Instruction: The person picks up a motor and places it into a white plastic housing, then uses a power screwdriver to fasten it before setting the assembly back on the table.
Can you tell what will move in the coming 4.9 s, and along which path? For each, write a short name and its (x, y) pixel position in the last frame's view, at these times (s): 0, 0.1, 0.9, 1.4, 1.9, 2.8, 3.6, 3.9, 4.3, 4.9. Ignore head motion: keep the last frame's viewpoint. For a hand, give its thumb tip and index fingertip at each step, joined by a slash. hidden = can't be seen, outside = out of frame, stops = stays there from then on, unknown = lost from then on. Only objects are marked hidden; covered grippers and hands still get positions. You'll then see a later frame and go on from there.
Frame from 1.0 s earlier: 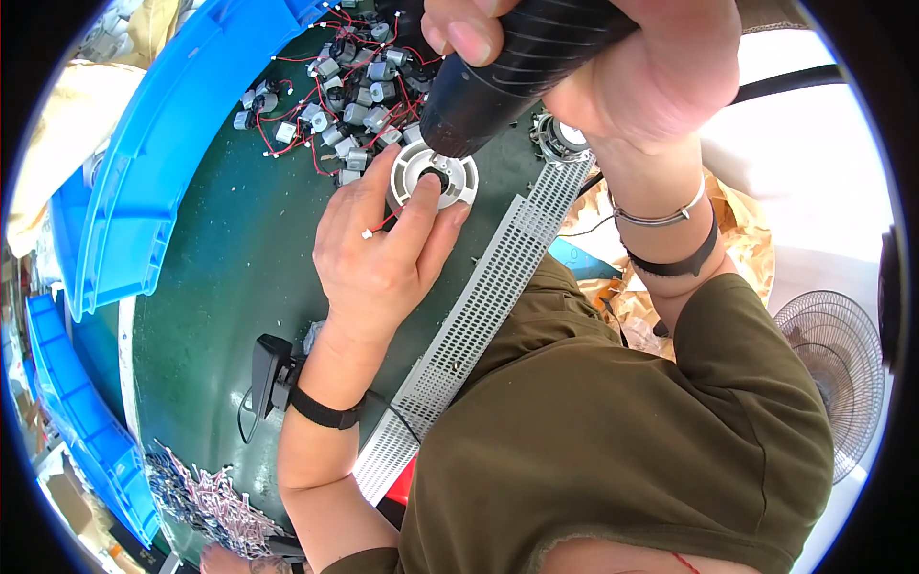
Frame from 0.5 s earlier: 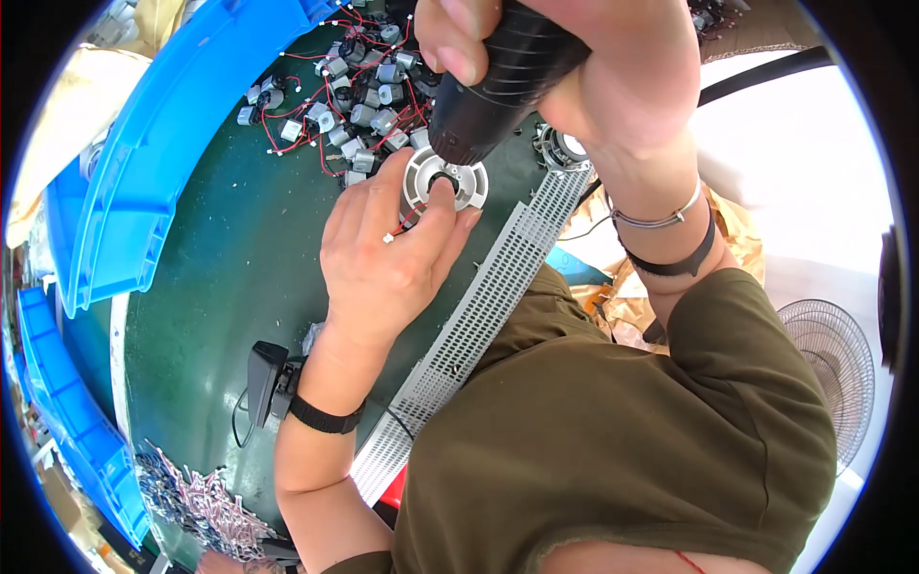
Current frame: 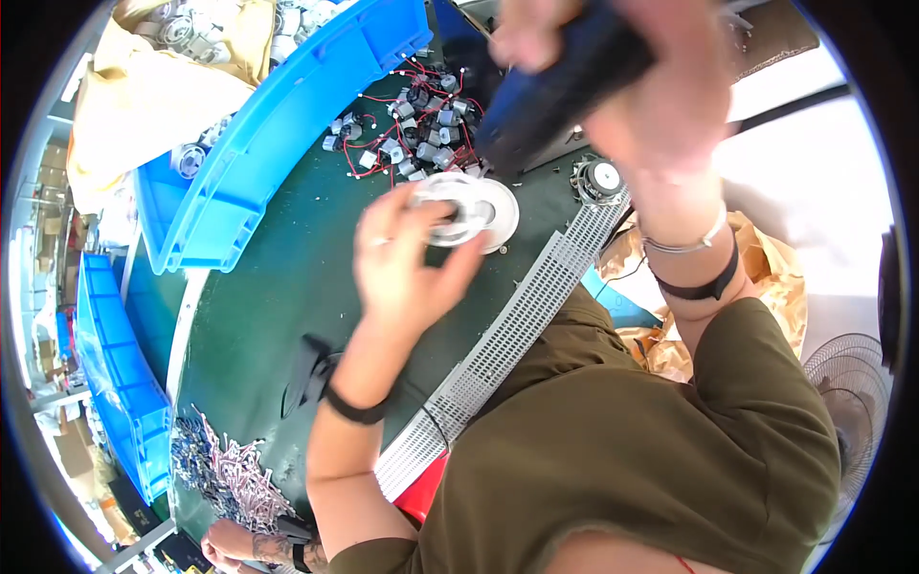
black power screwdriver: (574, 75) (633, 77) outside outside outside outside (183, 54) (143, 153) (620, 41) (630, 73)
white round housing with motor fitted: (451, 210) (325, 232) (233, 396) (233, 396) (233, 396) hidden hidden hidden hidden hidden
white round plastic housing: hidden hidden hidden hidden (203, 153) (484, 214) (483, 209) (469, 234) (468, 210) (472, 212)
small motor with red wires: hidden hidden (393, 186) (465, 163) (473, 151) (493, 198) (480, 205) (473, 206) stops
left hand: (461, 232)/(428, 206) (342, 257)/(297, 229) (379, 176)/(387, 176) (204, 151)/(206, 134) (203, 163)/(206, 131) (506, 235)/(467, 179) (487, 242)/(480, 199) (489, 244)/(483, 205) (471, 237)/(469, 202) (472, 240)/(470, 206)
right hand: outside outside (427, 185)/(408, 106) (454, 199)/(436, 165) (480, 177)/(462, 137) (502, 216)/(490, 188) outside (96, 112)/(142, 47) outside outside

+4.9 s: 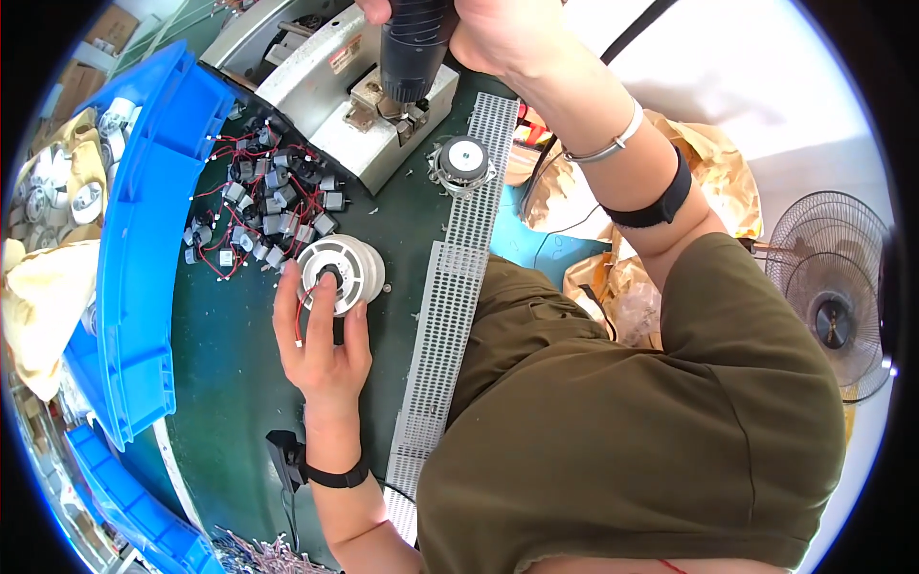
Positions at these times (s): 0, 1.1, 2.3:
black power screwdriver: (416, 40) (429, 56) (454, 80)

